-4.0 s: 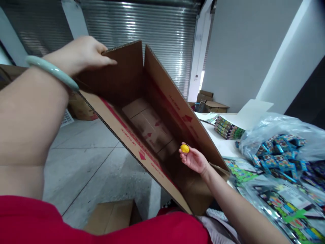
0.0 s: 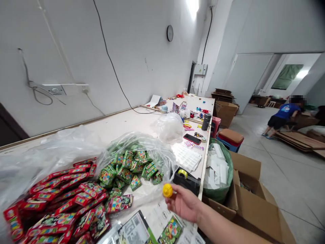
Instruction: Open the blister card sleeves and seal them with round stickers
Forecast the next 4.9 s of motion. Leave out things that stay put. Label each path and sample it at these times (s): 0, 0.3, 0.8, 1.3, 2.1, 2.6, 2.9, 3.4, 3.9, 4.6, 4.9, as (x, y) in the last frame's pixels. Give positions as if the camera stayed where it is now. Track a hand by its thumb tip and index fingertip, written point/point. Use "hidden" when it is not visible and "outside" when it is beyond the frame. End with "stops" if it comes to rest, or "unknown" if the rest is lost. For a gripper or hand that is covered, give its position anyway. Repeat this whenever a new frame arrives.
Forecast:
small yellow toy: (168, 191) (193, 112) hidden hidden hidden hidden hidden hidden hidden hidden hidden
right hand: (168, 183)/(164, 190) (181, 114)/(179, 115) (162, 182)/(158, 180) outside unknown

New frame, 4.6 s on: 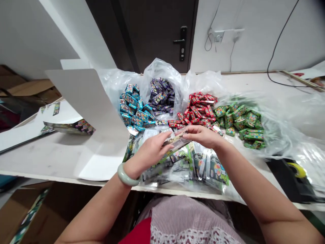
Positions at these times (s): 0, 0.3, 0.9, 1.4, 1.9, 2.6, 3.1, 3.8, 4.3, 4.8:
black and green blister card sleeve: (170, 145) (169, 141) (174, 142) (169, 159) (169, 154) (175, 174) (178, 179) (183, 180) (175, 186) (170, 190)
left hand: (172, 144)/(175, 135) (165, 139)/(168, 133) (169, 147)/(168, 146) (163, 141)/(164, 142) (162, 151)/(162, 150) (168, 154)/(168, 149) (169, 160)/(166, 150) (172, 157)/(171, 151) (170, 162)/(168, 157) (164, 165)/(162, 166)
right hand: (183, 137)/(180, 136) (178, 134)/(174, 133) (178, 143)/(178, 140) (175, 151)/(181, 154) (175, 169)/(182, 170) (184, 170)/(184, 161) (187, 166)/(185, 149) (189, 158)/(188, 155) (180, 162)/(181, 159) (176, 166)/(176, 169)

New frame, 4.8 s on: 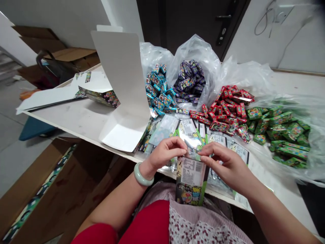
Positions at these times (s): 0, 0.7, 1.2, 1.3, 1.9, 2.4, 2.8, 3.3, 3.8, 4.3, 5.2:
black and green blister card sleeve: (191, 179) (193, 180) (199, 177) (200, 178) (201, 173) (201, 174) (206, 175) (198, 178) (196, 177) (199, 176) (178, 142)
small round clear sticker: hidden hidden hidden hidden hidden (268, 166) (285, 173) (200, 151) (198, 150) hidden hidden
left hand: (188, 153)/(185, 153) (187, 161)/(189, 159) (195, 158)/(197, 155) (197, 159)/(199, 156) (194, 150)/(195, 148) (194, 147)/(194, 146) (200, 152)/(202, 151) (197, 155)/(199, 156) (201, 157)/(197, 154) (200, 153)/(199, 150) (169, 137)/(162, 133)
right hand: (202, 158)/(200, 160) (206, 163)/(202, 162) (213, 162)/(212, 163) (215, 162)/(214, 163) (270, 164)/(263, 161) (269, 168)/(264, 166) (281, 169)/(279, 172) (202, 151)/(205, 154) (199, 151)/(203, 153) (195, 148)/(196, 151) (258, 130)/(259, 124)

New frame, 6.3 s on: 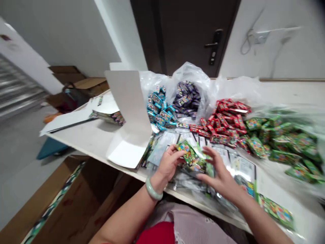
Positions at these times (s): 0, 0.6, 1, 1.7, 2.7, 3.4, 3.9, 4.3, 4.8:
black and green blister card sleeve: (190, 168) (190, 171) (190, 172) (188, 159) (186, 165) (187, 160) (189, 156) (191, 160) (183, 156)
green candy packet: (187, 152) (198, 160) (204, 164) (219, 150) (209, 171) (208, 164) hidden hidden hidden

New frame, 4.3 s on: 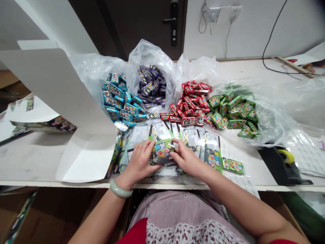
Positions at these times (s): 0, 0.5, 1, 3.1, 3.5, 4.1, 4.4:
black and green blister card sleeve: (164, 152) (154, 152) (152, 151) hidden (136, 155) (124, 151) (126, 150)
red candy packet: (190, 122) (193, 122) (183, 141) hidden hidden hidden hidden
purple candy packet: hidden hidden hidden hidden hidden (149, 98) (157, 119)
left hand: (159, 165)/(155, 140) (154, 162)/(147, 139) (152, 162)/(145, 138) unknown
right hand: (174, 151)/(171, 140) (189, 124)/(189, 120) (187, 136)/(179, 133) unknown

